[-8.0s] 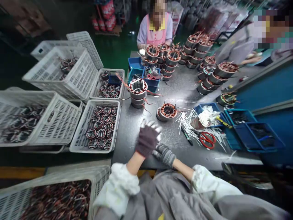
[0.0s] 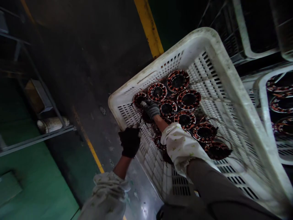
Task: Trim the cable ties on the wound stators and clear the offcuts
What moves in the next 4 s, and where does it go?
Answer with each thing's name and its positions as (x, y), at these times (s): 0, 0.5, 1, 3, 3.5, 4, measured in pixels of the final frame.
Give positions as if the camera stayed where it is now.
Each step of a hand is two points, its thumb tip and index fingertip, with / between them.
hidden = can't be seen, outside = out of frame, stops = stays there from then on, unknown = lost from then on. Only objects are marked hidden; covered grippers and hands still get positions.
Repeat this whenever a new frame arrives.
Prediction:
right hand: (140, 102)/(141, 103) (170, 93)/(167, 97) (157, 92)/(158, 94) unknown

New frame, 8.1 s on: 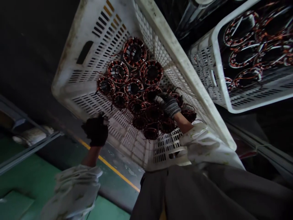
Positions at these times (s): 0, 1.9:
left hand: (104, 117)/(103, 117) (106, 115)/(106, 112)

